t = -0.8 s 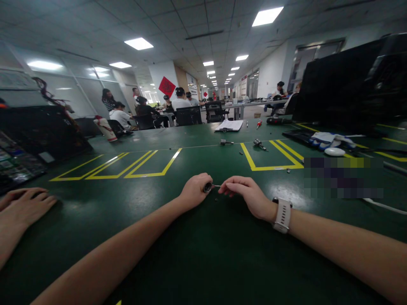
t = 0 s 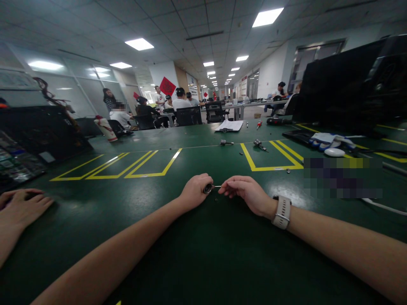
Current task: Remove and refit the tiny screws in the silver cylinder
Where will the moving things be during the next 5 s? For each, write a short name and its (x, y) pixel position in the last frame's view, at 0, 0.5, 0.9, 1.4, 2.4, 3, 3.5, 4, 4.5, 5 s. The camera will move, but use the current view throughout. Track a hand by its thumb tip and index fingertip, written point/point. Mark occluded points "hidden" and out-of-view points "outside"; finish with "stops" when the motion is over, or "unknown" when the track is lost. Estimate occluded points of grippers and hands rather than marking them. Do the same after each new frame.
purple-handled screwdriver: (227, 186) (229, 186) (231, 186) (228, 183) (226, 186) (226, 187) (227, 186) (227, 188) (232, 188) (236, 186)
left hand: (212, 187)/(210, 191) (213, 186)/(209, 189) (213, 186)/(209, 188) (212, 186)/(213, 182) (215, 188)/(210, 190) (213, 188)/(210, 190) (213, 187)/(210, 190) (210, 187)/(211, 190) (211, 186)/(210, 190) (210, 184)/(209, 186)
right hand: (227, 184)/(223, 189) (230, 182)/(227, 187) (234, 181)/(231, 187) (226, 183)/(222, 187) (227, 185)/(221, 190) (225, 186)/(221, 191) (229, 183)/(225, 188) (225, 187)/(221, 191) (231, 183)/(229, 192) (232, 178)/(233, 190)

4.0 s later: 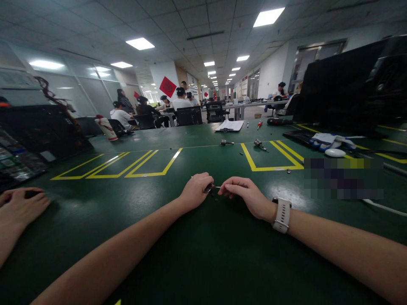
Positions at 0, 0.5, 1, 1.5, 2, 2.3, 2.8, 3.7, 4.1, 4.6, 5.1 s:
silver metal cylinder: (209, 188) (209, 188) (208, 185) (202, 176) (204, 176) (204, 176) (208, 180) stops
purple-handled screwdriver: (228, 188) (232, 188) (236, 186) (236, 188) (236, 191) (231, 189) (227, 192) (237, 194) (235, 195) (233, 195) (228, 192)
left hand: (210, 186)/(211, 190) (211, 186)/(211, 190) (210, 183)/(209, 186) (206, 180)/(205, 173) (206, 182)/(208, 170) (206, 181)/(206, 170) (212, 182)/(211, 172) (207, 181)/(207, 174) (206, 181)/(208, 173) (205, 182)/(208, 173) (208, 182)/(210, 173)
right hand: (226, 186)/(221, 191) (231, 183)/(229, 192) (232, 178)/(233, 190) (229, 176)/(226, 179) (226, 183)/(232, 198) (228, 185)/(228, 197) (222, 191)/(222, 199) (230, 184)/(235, 202) (228, 185)/(234, 203) (227, 183)/(231, 201) (222, 190)/(223, 199)

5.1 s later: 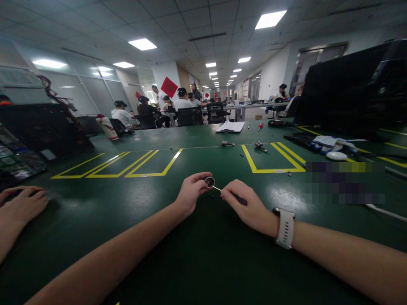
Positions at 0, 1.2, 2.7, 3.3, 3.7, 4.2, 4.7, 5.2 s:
silver metal cylinder: (210, 181) (206, 180) (211, 185) (208, 184) (207, 187) (208, 191) stops
left hand: (209, 184)/(211, 175) (207, 180)/(205, 174) (213, 182)/(213, 178) (212, 191)/(214, 177) (214, 192)/(208, 183) (214, 194)/(210, 194) stops
right hand: (223, 193)/(224, 202) (227, 186)/(228, 202) (224, 191)/(223, 199) (231, 182)/(230, 194) (231, 183)/(228, 195) (223, 199)/(222, 203) (225, 192)/(224, 202) (227, 186)/(225, 195)

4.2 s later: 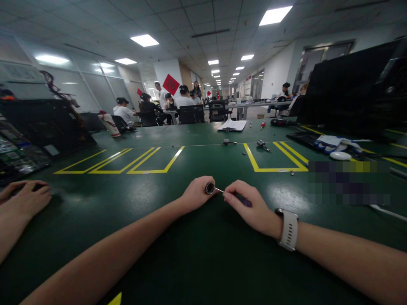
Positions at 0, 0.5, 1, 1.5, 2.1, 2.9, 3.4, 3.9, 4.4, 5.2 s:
purple-handled screwdriver: (233, 196) (234, 193) (232, 189) (233, 190) (233, 190) (235, 188) (239, 185) (237, 185) (235, 179) (232, 176)
right hand: (225, 196)/(224, 200) (228, 190)/(226, 200) (229, 184)/(227, 192) (227, 186)/(226, 196) (229, 184)/(227, 193) (233, 179)/(234, 190) (236, 174)/(239, 187) (229, 182)/(232, 192) (225, 174)/(230, 188) (224, 176)/(223, 180)

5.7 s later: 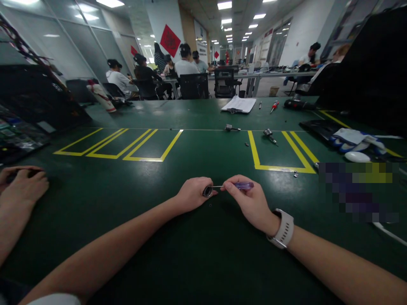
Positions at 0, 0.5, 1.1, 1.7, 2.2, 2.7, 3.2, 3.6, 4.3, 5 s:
purple-handled screwdriver: (233, 186) (230, 185) (225, 182) (230, 185) (229, 183) (230, 186) (230, 184) (233, 184) (227, 191) (229, 186)
right hand: (223, 186)/(221, 190) (224, 180)/(222, 186) (214, 182)/(216, 190) (221, 185)/(220, 189) (221, 179)/(221, 184) (221, 184)/(219, 188) (224, 179)/(225, 184) (228, 179)/(228, 185) (218, 191)/(215, 194) (222, 182)/(220, 185)

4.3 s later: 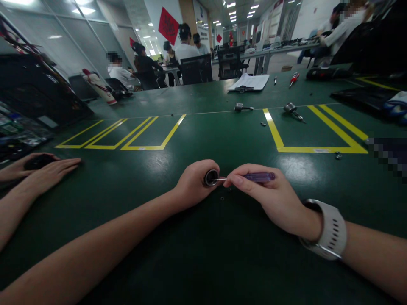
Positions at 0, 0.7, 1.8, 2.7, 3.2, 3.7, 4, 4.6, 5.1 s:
silver metal cylinder: (211, 177) (211, 179) (206, 172) (203, 164) (214, 168) (217, 170) (217, 171) (214, 168) (210, 174)
purple-handled screwdriver: (245, 178) (248, 170) (254, 164) (241, 191) (254, 155) (260, 160) (256, 162) (257, 161) (248, 189)
left hand: (221, 180)/(217, 179) (220, 177)/(215, 181) (217, 175)/(209, 176) (212, 172)/(212, 159) (218, 176)/(217, 157) (219, 174)/(220, 161) (219, 177)/(221, 162) (217, 173)/(217, 161) (216, 174)/(215, 166)
right hand: (231, 178)/(226, 184) (237, 165)/(234, 170) (243, 158)/(240, 162) (236, 198)/(230, 204) (244, 150)/(236, 159) (246, 152)/(250, 173) (242, 152)/(246, 170) (244, 155)/(241, 167) (230, 186)/(227, 194)

